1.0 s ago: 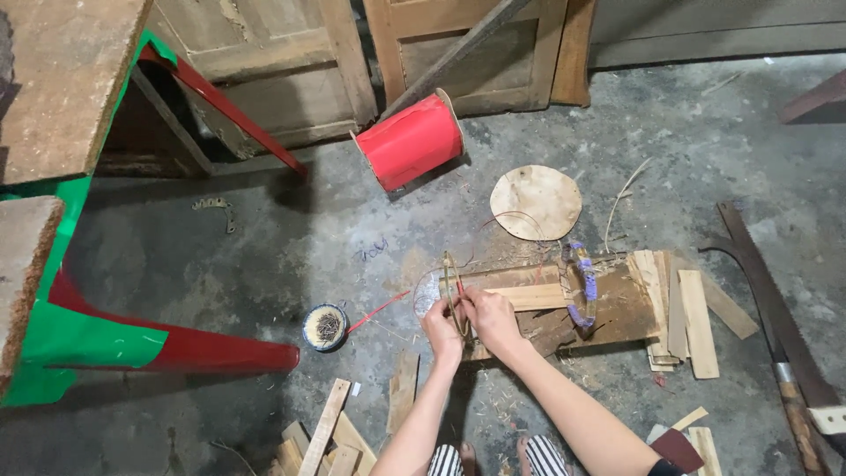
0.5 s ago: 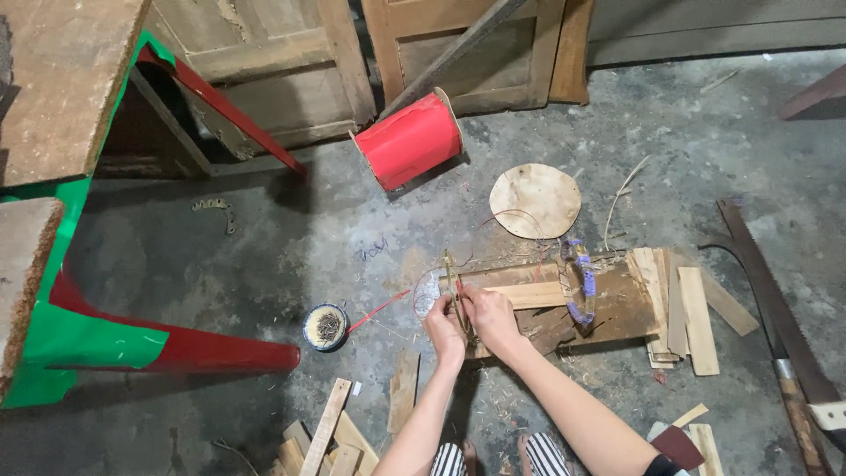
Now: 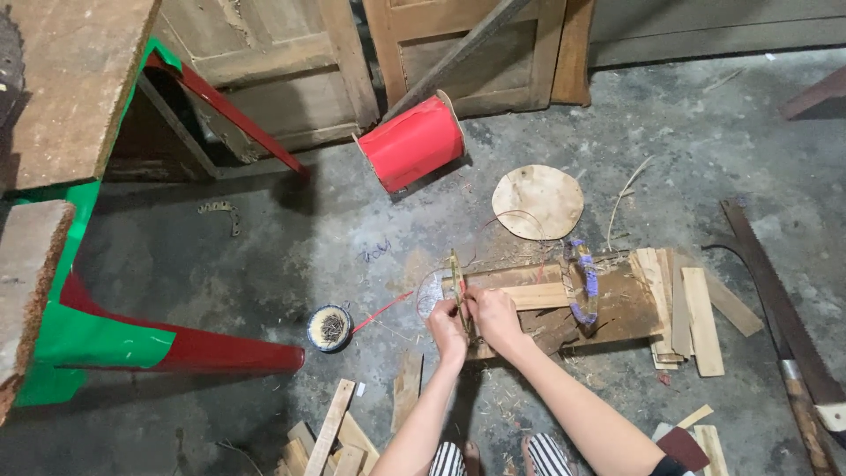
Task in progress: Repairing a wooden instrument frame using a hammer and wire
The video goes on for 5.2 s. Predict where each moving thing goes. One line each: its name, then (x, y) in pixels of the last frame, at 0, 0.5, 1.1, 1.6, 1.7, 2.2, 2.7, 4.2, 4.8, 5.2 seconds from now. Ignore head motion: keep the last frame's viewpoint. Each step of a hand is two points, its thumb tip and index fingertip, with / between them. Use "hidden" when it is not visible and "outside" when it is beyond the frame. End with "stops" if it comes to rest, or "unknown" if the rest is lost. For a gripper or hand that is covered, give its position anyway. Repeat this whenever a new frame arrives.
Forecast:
claw hammer with wooden handle: hidden hidden hidden hidden hidden (550, 366) (557, 366) (494, 310) stops
right hand: (471, 303)/(468, 305) (494, 318)/(484, 311) (469, 300)/(463, 296) (467, 300)/(463, 299) (466, 299)/(463, 301) (545, 373)/(546, 353) (561, 400)/(567, 365) (491, 325)/(495, 315) (493, 324)/(495, 313) (490, 325)/(491, 318)

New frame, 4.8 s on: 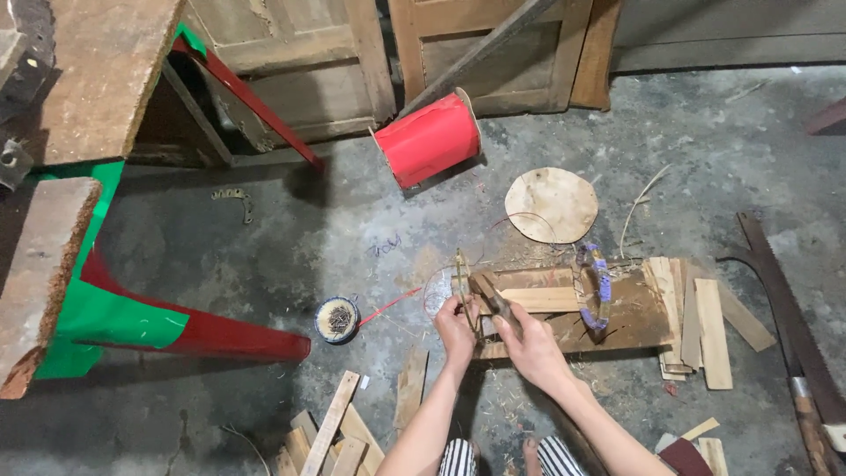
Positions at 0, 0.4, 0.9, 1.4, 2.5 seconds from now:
claw hammer with wooden handle: (501, 309) (498, 308) (517, 311) (549, 374) hidden
right hand: (499, 321)/(501, 311) (496, 322)/(497, 316) (516, 328)/(516, 318) (552, 402)/(562, 366) (492, 299)/(489, 287)

